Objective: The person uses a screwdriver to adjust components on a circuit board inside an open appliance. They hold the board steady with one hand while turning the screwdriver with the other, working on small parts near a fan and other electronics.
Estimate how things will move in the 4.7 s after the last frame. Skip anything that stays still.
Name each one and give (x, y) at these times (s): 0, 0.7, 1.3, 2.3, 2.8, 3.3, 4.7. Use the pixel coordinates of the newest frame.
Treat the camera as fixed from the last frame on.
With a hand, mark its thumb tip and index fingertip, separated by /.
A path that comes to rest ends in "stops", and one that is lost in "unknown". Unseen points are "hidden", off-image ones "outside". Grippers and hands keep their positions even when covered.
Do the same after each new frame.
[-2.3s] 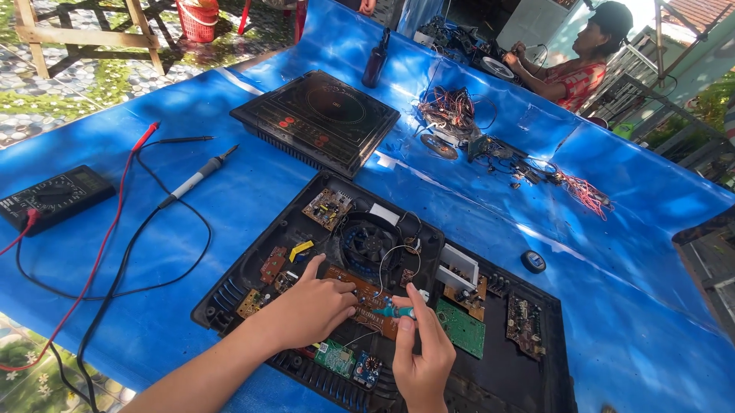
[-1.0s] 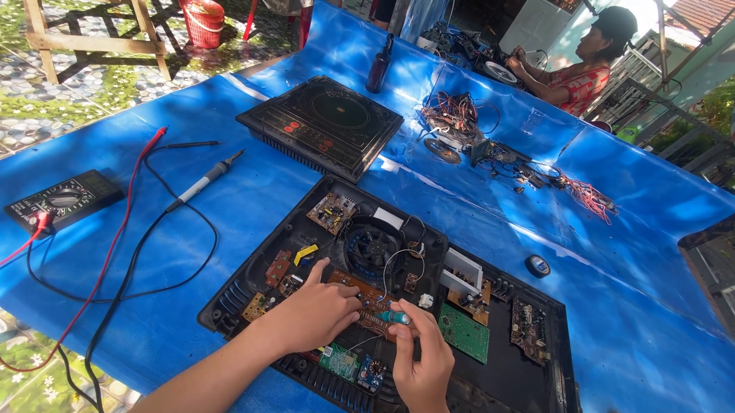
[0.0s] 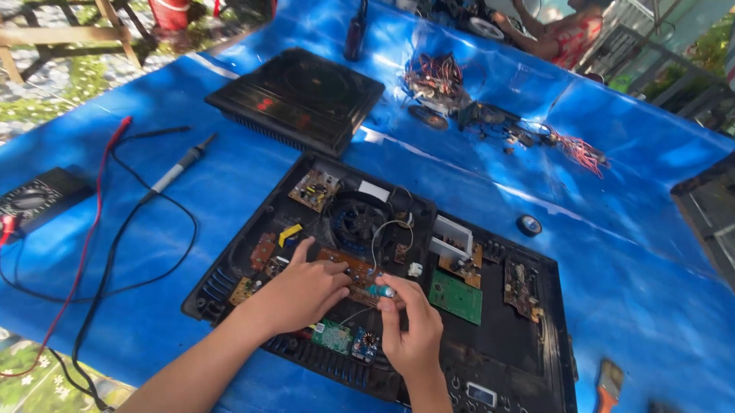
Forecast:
right hand: (385, 301)/(383, 279) (377, 302)/(375, 281) (384, 297)/(382, 279) (389, 286)/(384, 273) (387, 288)/(383, 273) stops

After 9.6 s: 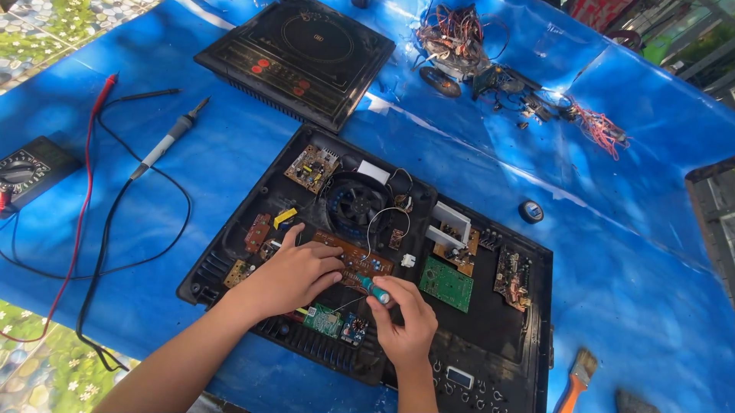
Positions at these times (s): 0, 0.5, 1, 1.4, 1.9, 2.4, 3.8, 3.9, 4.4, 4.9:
teal-handled screwdriver: (372, 288) (384, 279) (391, 283) (403, 283) (398, 289) (397, 288) (391, 286) (392, 287) (387, 284) (387, 282)
right hand: (372, 299)/(376, 283) (396, 289)/(399, 270) (400, 283)/(412, 274) (411, 283)/(427, 274) (397, 283)/(417, 285) (398, 285)/(418, 288) (385, 282)/(406, 274) (386, 282)/(408, 273) (378, 285)/(396, 271) (379, 282)/(393, 271)

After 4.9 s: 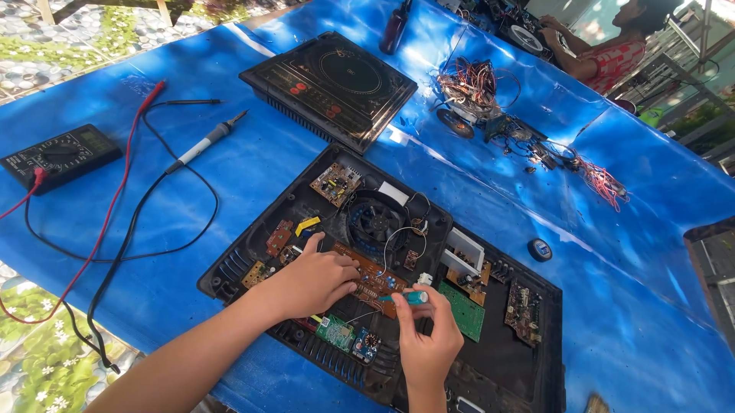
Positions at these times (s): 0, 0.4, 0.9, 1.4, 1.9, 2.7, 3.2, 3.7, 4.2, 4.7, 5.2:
right hand: (397, 298)/(413, 287) (397, 300)/(420, 289) (396, 302)/(410, 288) (396, 302)/(410, 287) (397, 303)/(406, 286) (394, 305)/(413, 295) (398, 296)/(422, 297) (401, 293)/(426, 298) (395, 295)/(416, 294) (392, 301)/(409, 292) (393, 301)/(410, 292)

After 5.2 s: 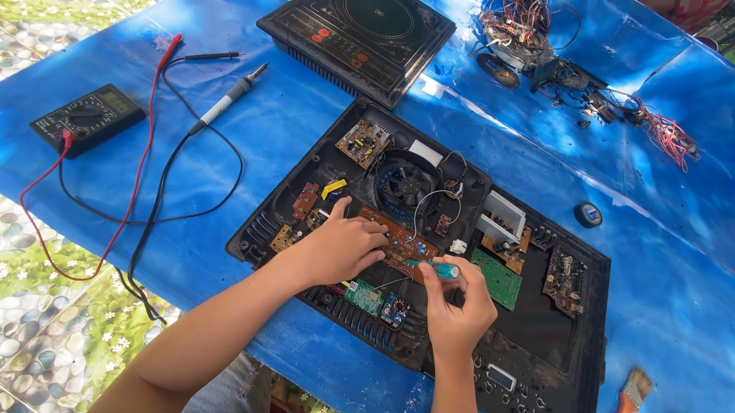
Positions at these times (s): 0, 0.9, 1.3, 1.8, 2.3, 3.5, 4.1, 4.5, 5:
teal-handled screwdriver: (435, 268) (435, 268) (427, 265) (426, 267) (433, 269) (424, 266) (422, 266) (423, 266) (417, 265)
left hand: (385, 256)/(386, 245) (383, 254)/(382, 246) (384, 254)/(383, 245) (383, 253)/(383, 244) (383, 252)/(382, 245) (385, 253)/(384, 245) (384, 254)/(383, 246) (382, 254)/(384, 245) (368, 248)/(382, 242)
right hand: (424, 267)/(443, 258) (426, 260)/(446, 259) (416, 260)/(431, 254) (413, 259)/(426, 250) (420, 260)/(436, 252) (414, 260)/(427, 250) (414, 264)/(424, 253) (416, 264)/(426, 252) (409, 264)/(419, 252)

